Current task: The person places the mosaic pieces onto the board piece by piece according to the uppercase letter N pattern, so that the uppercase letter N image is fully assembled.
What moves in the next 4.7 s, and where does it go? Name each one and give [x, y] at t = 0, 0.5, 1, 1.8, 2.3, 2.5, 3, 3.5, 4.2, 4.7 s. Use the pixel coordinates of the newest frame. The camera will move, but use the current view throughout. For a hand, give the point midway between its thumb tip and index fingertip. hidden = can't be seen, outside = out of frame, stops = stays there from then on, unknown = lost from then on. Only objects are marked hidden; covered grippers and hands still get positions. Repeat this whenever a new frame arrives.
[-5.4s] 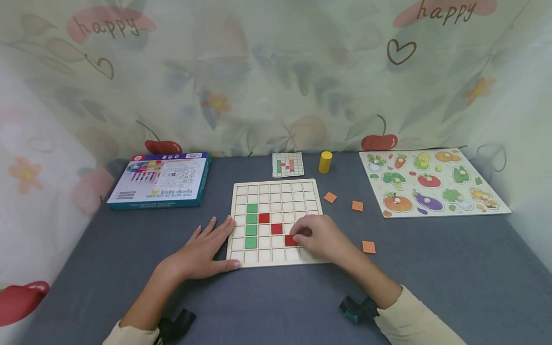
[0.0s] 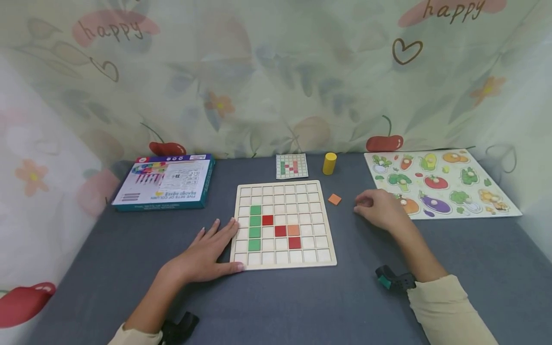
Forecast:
orange square tile: hidden [363, 205] [354, 209] [329, 208] [306, 213] [298, 215] [291, 219] stops
right hand: [352, 204] [357, 205] [352, 205] [328, 204] [307, 207] [299, 210] [292, 215] [303, 204] [334, 198] [340, 197]

